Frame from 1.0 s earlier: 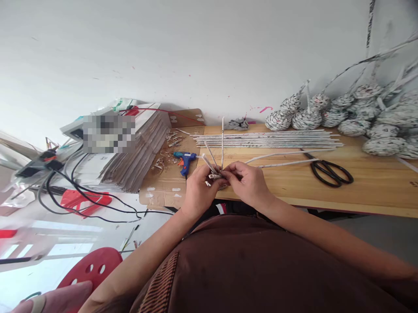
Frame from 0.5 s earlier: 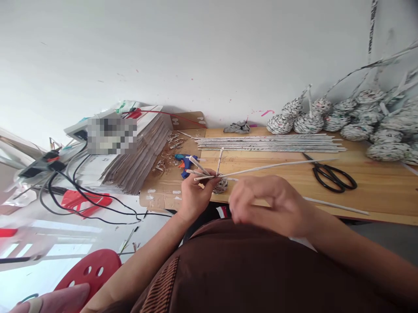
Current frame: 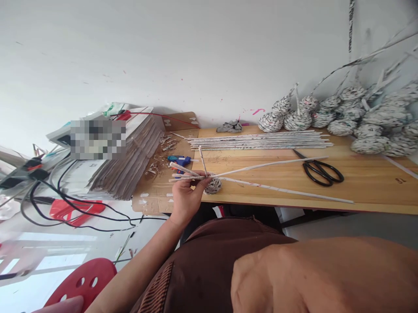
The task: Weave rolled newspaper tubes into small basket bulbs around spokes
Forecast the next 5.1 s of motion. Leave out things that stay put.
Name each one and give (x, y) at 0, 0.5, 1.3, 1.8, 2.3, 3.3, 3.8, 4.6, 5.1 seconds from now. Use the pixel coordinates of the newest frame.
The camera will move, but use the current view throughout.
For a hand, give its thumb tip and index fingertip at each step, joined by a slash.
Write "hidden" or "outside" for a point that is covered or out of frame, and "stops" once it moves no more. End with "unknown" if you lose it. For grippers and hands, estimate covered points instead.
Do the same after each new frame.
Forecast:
black scissors: (318, 170) (318, 170) (315, 169) (304, 184) (255, 215) (239, 209) (240, 204) (282, 173) (284, 174)

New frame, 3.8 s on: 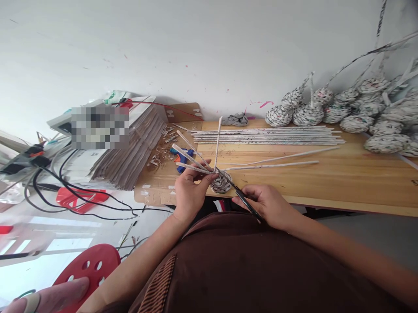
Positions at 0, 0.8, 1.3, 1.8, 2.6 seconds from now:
black scissors: (244, 199) (288, 170) (292, 170) stops
right hand: (234, 200)/(247, 206) (289, 170)/(293, 172) (220, 177)/(216, 169) (218, 178)/(216, 174) (222, 177)/(219, 177)

